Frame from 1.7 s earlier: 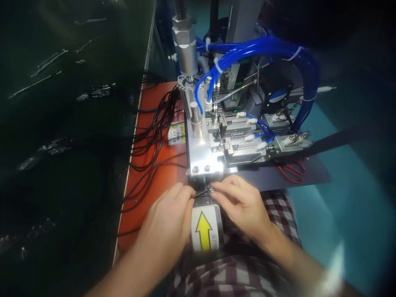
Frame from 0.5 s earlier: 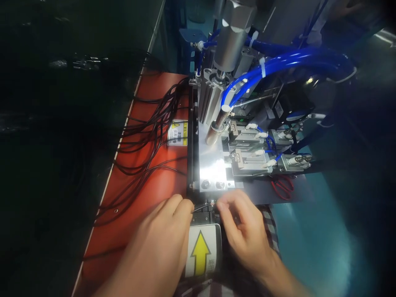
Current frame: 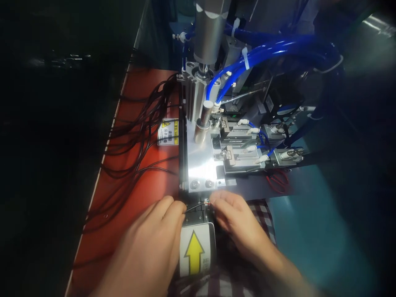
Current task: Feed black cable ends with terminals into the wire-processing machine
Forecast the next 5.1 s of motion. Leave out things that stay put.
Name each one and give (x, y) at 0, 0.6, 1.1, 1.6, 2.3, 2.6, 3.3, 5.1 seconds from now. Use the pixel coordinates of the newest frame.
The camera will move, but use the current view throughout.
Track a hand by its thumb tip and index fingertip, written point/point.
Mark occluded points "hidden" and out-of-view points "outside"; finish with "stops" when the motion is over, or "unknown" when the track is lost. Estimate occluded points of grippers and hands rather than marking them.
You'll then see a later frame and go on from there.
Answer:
black cable with stripped wire ends: (192, 208) (190, 202) (190, 201) (186, 202) (186, 196) (186, 192) (165, 188) (149, 173)
left hand: (175, 216)/(185, 220) (175, 213)/(189, 208) (176, 214)/(191, 208) (175, 212)/(190, 208) (178, 215)/(191, 211) (178, 217)/(191, 209) (132, 235)/(156, 210) outside
right hand: (209, 196)/(212, 208) (214, 195)/(216, 209) (212, 196)/(217, 208) (215, 196)/(217, 208) (215, 200)/(218, 209) (213, 204)/(217, 209) (208, 205)/(218, 212) unknown

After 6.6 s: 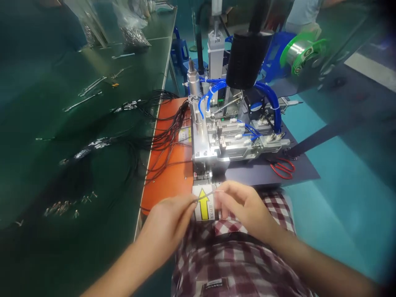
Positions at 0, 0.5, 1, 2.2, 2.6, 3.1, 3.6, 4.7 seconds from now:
black cable with stripped wire ends: (198, 199) (207, 184) (206, 186) (208, 190) (209, 182) (209, 180) (208, 179) (207, 173)
left hand: (196, 207)/(202, 206) (214, 186)/(215, 180) (211, 181)/(209, 188) (216, 190)/(212, 195) (215, 183)/(209, 188) (214, 180)/(209, 186) (213, 179)/(208, 186) (204, 176)/(209, 176)
right hand: (215, 196)/(219, 206) (219, 186)/(219, 191) (212, 188)/(214, 194) (212, 182)/(217, 190) (214, 171)/(220, 182) (213, 178)/(216, 184) (212, 176)/(216, 183) (214, 170)/(218, 177)

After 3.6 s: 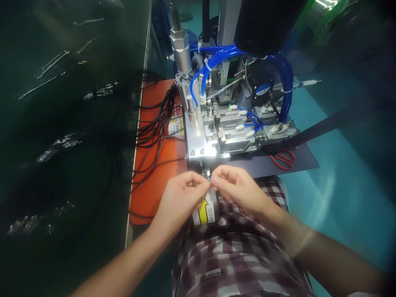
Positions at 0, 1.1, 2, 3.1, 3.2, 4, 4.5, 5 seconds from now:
black cable with stripped wire ends: (205, 182) (205, 174) stops
left hand: (211, 183)/(206, 191) (201, 178)/(207, 176) (197, 180)/(207, 173) stops
right hand: (210, 179)/(216, 186) (212, 170)/(217, 177) (212, 168)/(216, 175) (210, 174)/(214, 182) (210, 178)/(212, 182) (215, 169)/(216, 172) (212, 168)/(215, 175) (211, 167)/(217, 177)

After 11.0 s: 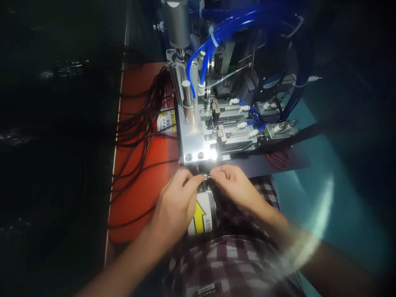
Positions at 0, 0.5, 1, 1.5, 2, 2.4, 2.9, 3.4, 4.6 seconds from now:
black cable with stripped wire ends: (202, 177) (202, 178) (202, 179) (184, 183) (184, 184) (200, 179) (201, 180) (202, 181) (173, 185)
left hand: (194, 185)/(205, 179) (190, 186)/(201, 181) (188, 188)/(201, 181) (168, 193)/(177, 188) (174, 192)/(181, 186) (190, 192)/(201, 182) (192, 192)/(202, 183) (192, 193)/(203, 182) (152, 202)/(152, 193)

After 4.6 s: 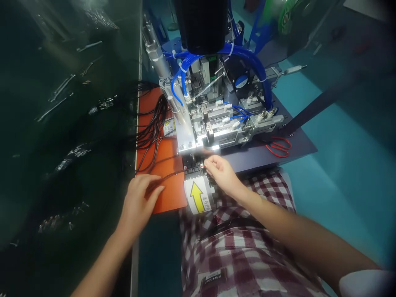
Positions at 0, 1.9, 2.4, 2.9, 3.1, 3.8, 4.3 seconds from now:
black cable with stripped wire ends: (176, 173) (161, 162) stops
black cable with stripped wire ends: hidden (89, 230) (91, 225) (109, 227) (165, 202) (198, 183) (203, 182)
left hand: (162, 186)/(162, 180) (90, 236)/(101, 234) (88, 239)/(95, 237) (101, 239)/(117, 224) (153, 207)/(162, 201) (199, 193)/(206, 179) (207, 184)/(207, 187)

